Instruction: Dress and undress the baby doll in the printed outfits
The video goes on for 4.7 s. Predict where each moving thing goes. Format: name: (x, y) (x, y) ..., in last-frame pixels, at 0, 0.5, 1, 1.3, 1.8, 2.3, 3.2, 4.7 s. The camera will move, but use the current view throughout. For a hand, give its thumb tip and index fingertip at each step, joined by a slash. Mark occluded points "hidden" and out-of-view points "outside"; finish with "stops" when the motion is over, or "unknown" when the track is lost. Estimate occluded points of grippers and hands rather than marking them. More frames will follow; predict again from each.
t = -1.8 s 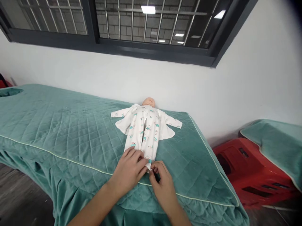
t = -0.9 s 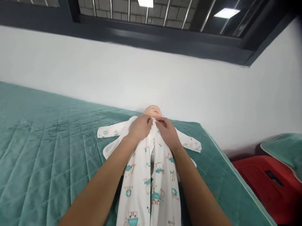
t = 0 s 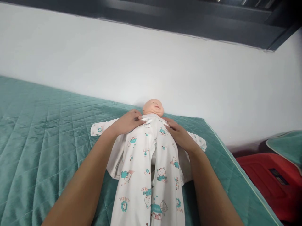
white printed baby pants: (150, 169) (149, 168) (148, 179) (148, 182) (146, 187) (146, 186) (147, 205) (154, 185)
left hand: (146, 120)/(141, 124) (141, 116)/(142, 116) (138, 130)/(145, 122) (130, 155)/(135, 138) outside outside outside (125, 201)/(134, 183)
right hand: (164, 124)/(159, 126) (165, 119)/(165, 123) (168, 128)/(162, 121) (174, 154)/(171, 137) (154, 167)/(152, 163) (146, 157)/(147, 159) outside (187, 210)/(170, 197)

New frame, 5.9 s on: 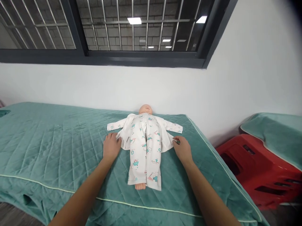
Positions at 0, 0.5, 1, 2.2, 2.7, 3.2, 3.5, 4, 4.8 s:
right hand: (174, 141)/(173, 138) (172, 133)/(173, 136) (153, 135)/(156, 140) (149, 109)/(148, 112) (147, 111)/(147, 112) (145, 114)/(145, 112) (146, 115)/(147, 112) (149, 114)/(148, 119) (148, 115)/(149, 117)

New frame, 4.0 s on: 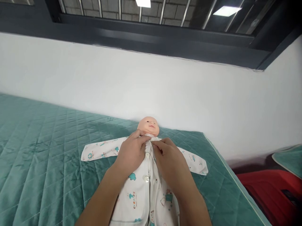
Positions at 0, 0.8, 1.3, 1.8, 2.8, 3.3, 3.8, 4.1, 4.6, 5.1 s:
white printed long-sleeve baby shirt: (149, 173) (145, 174) (147, 176) (146, 176) (144, 177) (145, 176) (145, 178) (145, 178) (145, 181) (145, 181)
left hand: (143, 143)/(153, 139) (145, 155)/(147, 157) (146, 161)/(148, 165) (148, 159)/(150, 164) (146, 163)/(152, 160) (144, 163)/(149, 156) (143, 163)/(148, 158) (139, 160)/(145, 157) (143, 172)/(145, 173) (144, 194)/(142, 194)
right hand: (156, 145)/(153, 155) (155, 153)/(155, 154) (152, 165)/(155, 166) (156, 163)/(154, 161) (147, 170)/(149, 159) (148, 173)/(149, 155) (151, 170)/(150, 155) (162, 165)/(158, 155) (146, 187)/(160, 194) (153, 188)/(163, 203)

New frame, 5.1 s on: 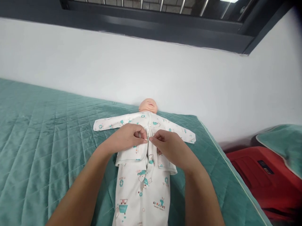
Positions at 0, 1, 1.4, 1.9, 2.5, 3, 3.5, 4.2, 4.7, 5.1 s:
left hand: (146, 140)/(145, 141) (149, 139)/(147, 141) (143, 142)/(148, 140) (144, 135)/(147, 129) (144, 126)/(152, 124) (126, 120)/(127, 115) (104, 131)/(98, 119) (94, 128)/(95, 117) (93, 130)/(96, 120) (94, 128)/(96, 120)
right hand: (152, 137)/(159, 146) (152, 130)/(152, 138) (151, 129)/(152, 138) (163, 121)/(161, 128) (152, 129)/(154, 127) (161, 124)/(165, 116) (190, 147)/(197, 137) (187, 140)/(191, 132) (187, 140)/(194, 131) (188, 140)/(195, 131)

